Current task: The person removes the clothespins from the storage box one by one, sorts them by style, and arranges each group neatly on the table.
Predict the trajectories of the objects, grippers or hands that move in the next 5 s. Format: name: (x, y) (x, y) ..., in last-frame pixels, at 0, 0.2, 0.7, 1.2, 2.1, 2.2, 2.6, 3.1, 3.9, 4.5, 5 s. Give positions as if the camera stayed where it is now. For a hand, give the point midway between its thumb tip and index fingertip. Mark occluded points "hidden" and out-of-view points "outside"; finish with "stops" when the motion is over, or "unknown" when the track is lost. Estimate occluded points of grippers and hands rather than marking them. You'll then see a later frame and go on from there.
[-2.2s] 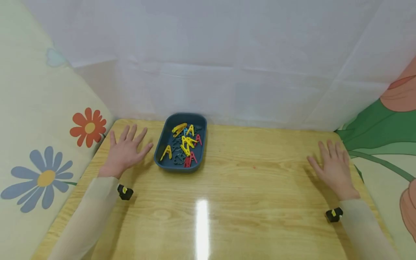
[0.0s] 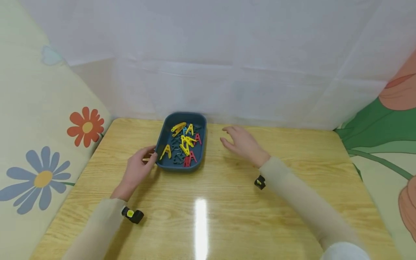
dark green clip: (178, 158) (178, 158) (178, 158) (178, 158) (178, 158) (177, 157) (179, 155) (178, 154) (179, 151) (197, 134) (224, 130)
right hand: (209, 134) (202, 133) (185, 137) (165, 152) (169, 154) (169, 155) (170, 154) (168, 153) (169, 153) (188, 137) (216, 133)

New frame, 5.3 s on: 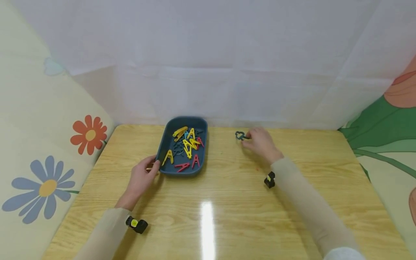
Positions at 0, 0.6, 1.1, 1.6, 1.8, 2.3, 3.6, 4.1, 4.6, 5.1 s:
right hand: (231, 139) (234, 140) (232, 140) (232, 140) (231, 141) (229, 140) (217, 130) (193, 130) (170, 140) (163, 149)

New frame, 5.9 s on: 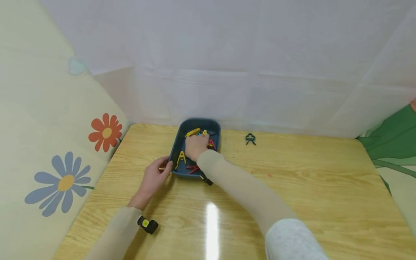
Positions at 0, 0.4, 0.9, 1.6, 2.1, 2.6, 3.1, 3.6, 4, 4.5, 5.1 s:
dark green clip: hidden hidden hidden (184, 148) (193, 141) (228, 132) (265, 136) stops
right hand: (176, 147) (175, 146) (175, 148) (175, 150) (187, 142) (220, 135) (252, 143) stops

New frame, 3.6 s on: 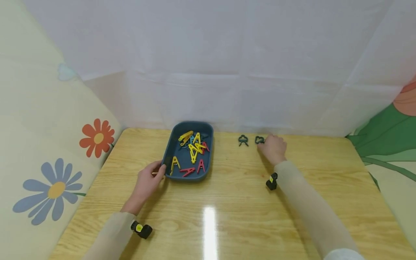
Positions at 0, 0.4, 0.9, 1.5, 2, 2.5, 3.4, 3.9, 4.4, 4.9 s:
right hand: (248, 146) (248, 143) (247, 142) (246, 143) (247, 144) (237, 134) (193, 141) (179, 152) (165, 163) (169, 161)

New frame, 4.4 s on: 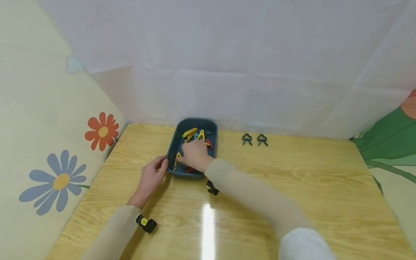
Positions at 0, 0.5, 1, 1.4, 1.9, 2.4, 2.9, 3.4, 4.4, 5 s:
yellow clothespin: (202, 135) (202, 135) (202, 135) (202, 135) (201, 133) (199, 132) (197, 132) (211, 128) (247, 153) (247, 156)
right hand: (169, 159) (173, 157) (190, 142) (191, 138) (189, 141) (187, 141) (187, 138) (198, 135) (233, 158) (232, 161)

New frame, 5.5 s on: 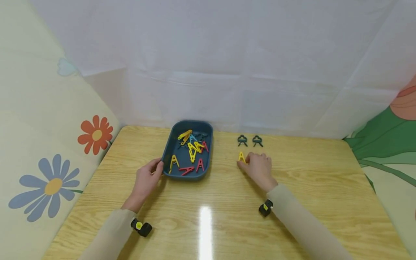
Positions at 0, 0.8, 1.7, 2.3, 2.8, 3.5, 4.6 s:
red clothespin: (200, 165) (200, 165) (200, 165) hidden hidden hidden (205, 146)
right hand: (229, 162) (222, 150) unknown

